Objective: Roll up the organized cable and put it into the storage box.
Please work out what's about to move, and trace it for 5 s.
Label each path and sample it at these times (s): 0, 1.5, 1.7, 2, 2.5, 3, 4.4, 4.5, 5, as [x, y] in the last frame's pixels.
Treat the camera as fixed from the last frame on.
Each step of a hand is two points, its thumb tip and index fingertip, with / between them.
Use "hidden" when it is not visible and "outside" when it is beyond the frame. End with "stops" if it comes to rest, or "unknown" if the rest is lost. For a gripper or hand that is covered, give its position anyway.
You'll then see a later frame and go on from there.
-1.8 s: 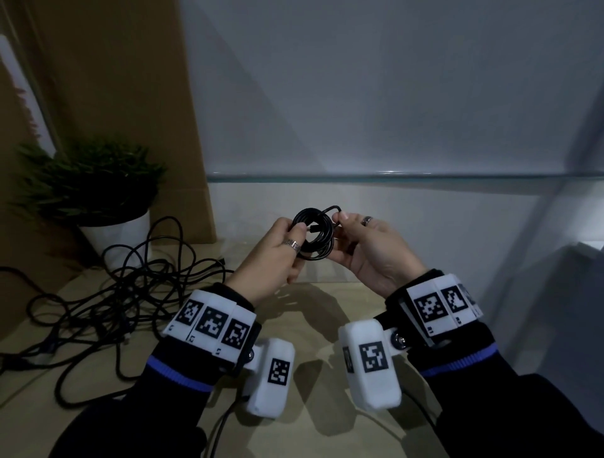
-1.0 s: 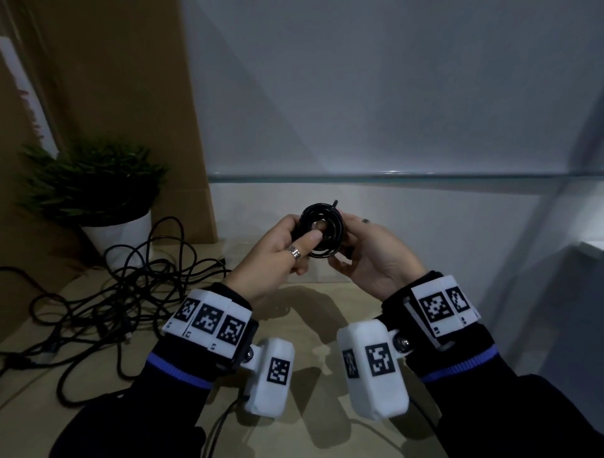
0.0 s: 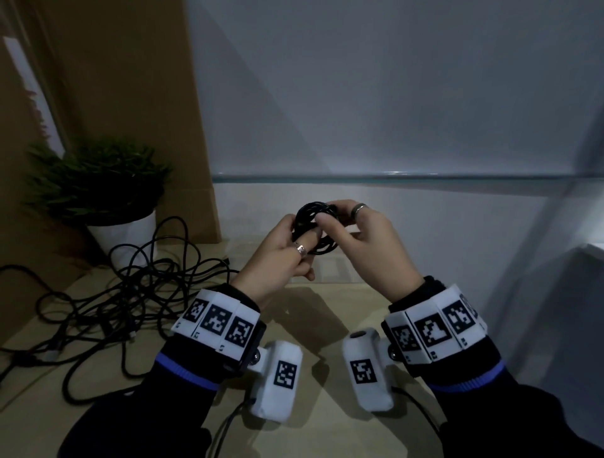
small glossy black coiled cable: [316, 228] [294, 229] [287, 225] [276, 225] [268, 236] [242, 223] [245, 268] stops
long black braided cable: hidden hidden hidden hidden hidden hidden [245, 303] [247, 299] [244, 273]
left hand: [315, 228]/[321, 221] [308, 217]/[307, 201] [298, 210]/[305, 211] [290, 213]/[294, 207] [291, 251]/[290, 202] [251, 226]/[239, 231] [232, 234]/[243, 235] [223, 226]/[235, 230] [252, 267]/[255, 239]
right hand: [312, 216]/[314, 207] [311, 234]/[302, 235] [309, 236]/[299, 237] [297, 239]/[289, 236] [279, 230]/[274, 231] [246, 214]/[251, 221] [250, 206]/[268, 230] [252, 255]/[275, 270] [248, 203]/[251, 224]

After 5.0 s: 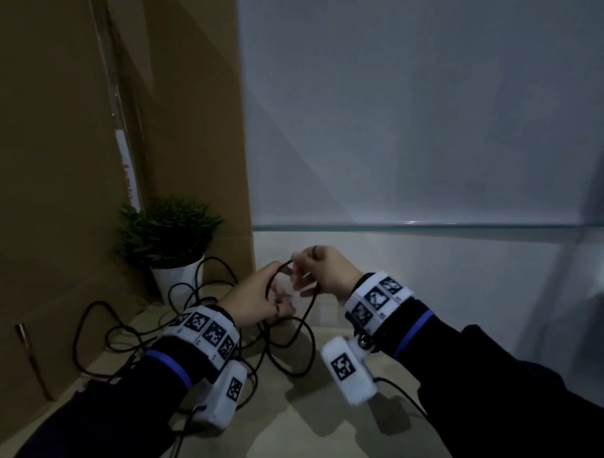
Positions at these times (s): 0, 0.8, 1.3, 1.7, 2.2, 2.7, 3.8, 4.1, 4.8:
long black braided cable: [288, 312] [364, 265] [328, 274] [378, 250] [327, 277] [342, 247] [326, 267] [322, 258] [391, 214]
tangled bunch of black cables: [151, 335] [193, 353] [205, 377] [230, 357] [258, 354] [225, 334] [266, 351] [268, 352] [195, 325]
left hand: [293, 307]/[296, 282] [233, 276]/[208, 288] [331, 272]/[320, 281] [280, 299]/[283, 308] [300, 272]/[296, 292] [222, 243]/[229, 249] [283, 266]/[282, 261] [326, 286]/[316, 296] [266, 356]/[273, 359]
right hand: [292, 253]/[296, 270] [496, 227]/[538, 257] [324, 272]/[335, 287] [474, 208]/[469, 226] [350, 263]/[366, 284] [440, 237]/[434, 257] [356, 263]/[357, 271] [347, 258]/[343, 263] [449, 229]/[440, 237]

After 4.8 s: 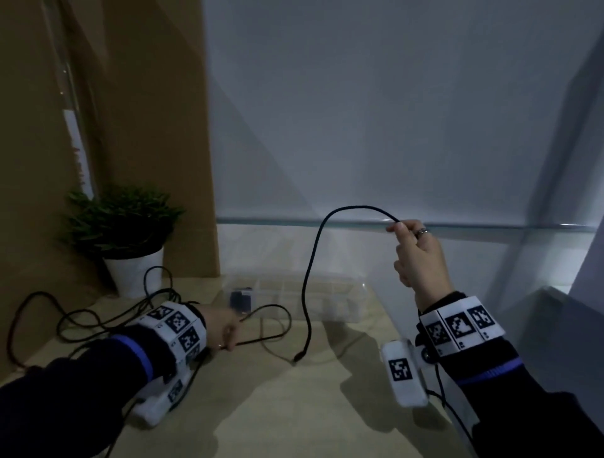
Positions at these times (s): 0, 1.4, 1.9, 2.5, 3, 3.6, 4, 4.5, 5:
long black braided cable: [344, 209] [307, 260] [275, 291] [269, 286] [296, 295] [289, 300] [278, 263] [301, 299] [274, 279]
tangled bunch of black cables: [142, 316] [116, 334] stops
left hand: [220, 348]/[227, 350] [291, 278]/[298, 299] [275, 258]/[285, 268] [257, 244]/[276, 243] [297, 279]/[314, 297] [311, 274]/[313, 310] [285, 257]/[296, 245] [305, 277]/[320, 310] [283, 246]/[302, 276]
right hand: [399, 225]/[389, 232] [322, 244]/[318, 248] [290, 303]/[283, 307] [292, 327]/[280, 326] [309, 284]/[303, 297] [297, 273]/[303, 271] [296, 315]/[284, 316] [309, 256]/[309, 262] [290, 288]/[292, 291]

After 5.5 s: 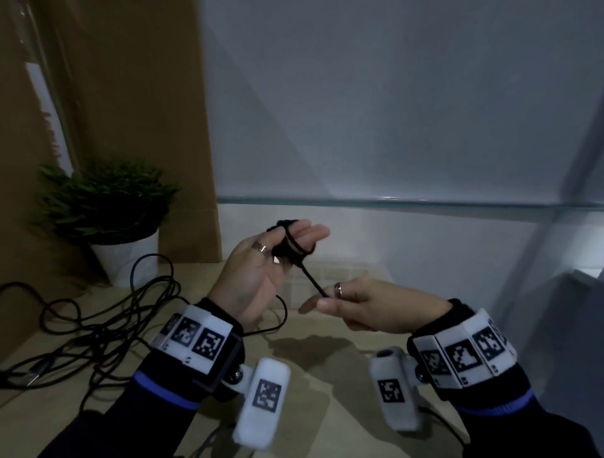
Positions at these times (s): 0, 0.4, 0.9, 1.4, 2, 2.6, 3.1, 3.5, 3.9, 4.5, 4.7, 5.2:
long black braided cable: [292, 246] [322, 297] [285, 264] [268, 229] [290, 250] [316, 297] [260, 235] [301, 280] [258, 249] [267, 254] [270, 260] [248, 256]
left hand: [285, 228]/[311, 223] [338, 292]/[345, 308] [295, 227]/[309, 257] [259, 212]/[275, 209] [286, 237]/[308, 238] [344, 306]/[336, 315] [268, 220]/[277, 215] [318, 256]/[325, 276] [250, 227]/[276, 226] [260, 232]/[282, 235] [266, 237]/[286, 242] [242, 234]/[259, 233]
right hand: [315, 302]/[301, 314] [330, 248]/[334, 253] [306, 287]/[312, 298] [320, 275]/[327, 300] [337, 268]/[335, 286] [338, 243]/[340, 246] [304, 307]/[298, 313] [321, 264]/[323, 268] [333, 294]/[344, 300] [328, 281]/[329, 285] [337, 267]/[341, 272] [333, 287]/[334, 289]

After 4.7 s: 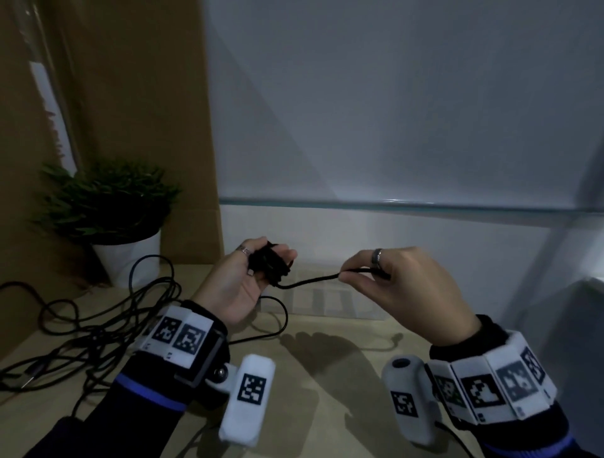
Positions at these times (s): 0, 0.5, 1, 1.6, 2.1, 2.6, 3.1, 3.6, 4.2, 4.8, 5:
long black braided cable: [270, 263] [247, 259] [258, 243] [258, 251] [276, 249] [265, 248] [289, 267] [327, 323] [246, 238] [298, 319] [302, 306]
left hand: [266, 239]/[287, 245] [242, 236]/[260, 236] [242, 224]/[262, 219] [252, 227]/[253, 233] [261, 221]/[291, 222] [252, 222]/[279, 223] [282, 239]/[304, 249] [348, 321]/[343, 333] [232, 209]/[251, 213] [321, 256]/[331, 310] [325, 258]/[305, 279]
right hand: [339, 273]/[343, 278] [334, 294]/[335, 296] [318, 324]/[316, 326] [310, 310]/[292, 287] [303, 273]/[287, 280] [315, 272]/[306, 276] [308, 274]/[305, 275] [324, 253]/[345, 274] [315, 291]/[292, 287] [291, 349]/[294, 290] [299, 301]/[310, 291]

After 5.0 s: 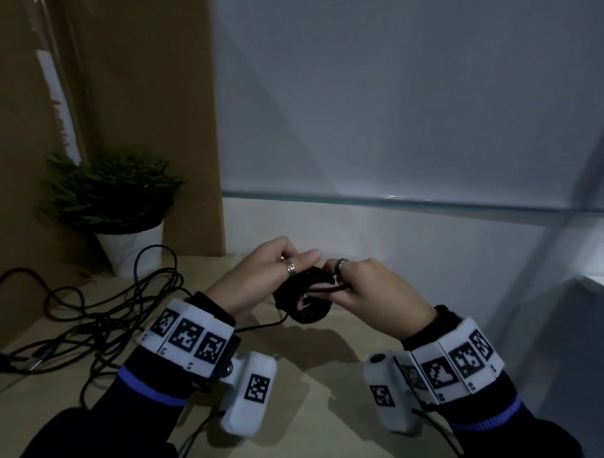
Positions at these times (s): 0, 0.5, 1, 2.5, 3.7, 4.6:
long black braided cable: [306, 295] [317, 246] [303, 260] [301, 263] [287, 254] [307, 248]
left hand: [329, 249]/[308, 269] [331, 266]/[327, 235] [300, 248]/[314, 239] [296, 257]/[315, 253] [278, 235]/[290, 236] [296, 231]/[309, 230]
right hand: [303, 290]/[312, 281] [324, 249]/[334, 273] [371, 209]/[372, 235] [296, 256]/[293, 246] [313, 234]/[316, 258] [336, 230]/[321, 228]

